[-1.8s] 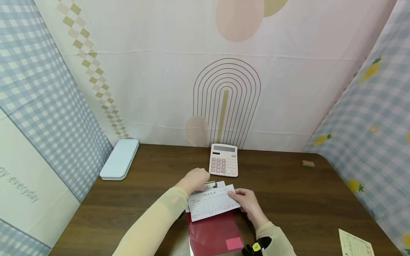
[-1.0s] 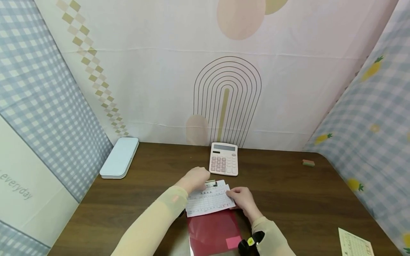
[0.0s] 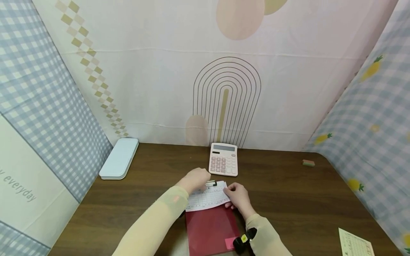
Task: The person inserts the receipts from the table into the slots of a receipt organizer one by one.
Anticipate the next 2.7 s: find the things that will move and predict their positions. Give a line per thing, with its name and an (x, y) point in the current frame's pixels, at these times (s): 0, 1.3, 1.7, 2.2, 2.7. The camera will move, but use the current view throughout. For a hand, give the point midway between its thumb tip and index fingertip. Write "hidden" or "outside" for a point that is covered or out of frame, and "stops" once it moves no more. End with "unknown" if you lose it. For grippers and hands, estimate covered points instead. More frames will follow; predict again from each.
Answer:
right hand: (227, 190) (225, 187) (230, 184) (241, 189) (256, 195)

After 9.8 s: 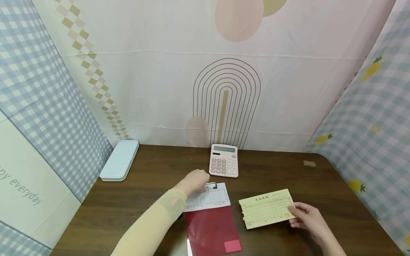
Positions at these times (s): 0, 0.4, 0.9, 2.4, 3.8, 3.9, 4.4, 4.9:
yellow paper receipt: (268, 209) (255, 209) (239, 207) (209, 204) stops
right hand: (287, 206) (274, 205) (258, 203) (228, 201) (226, 198) stops

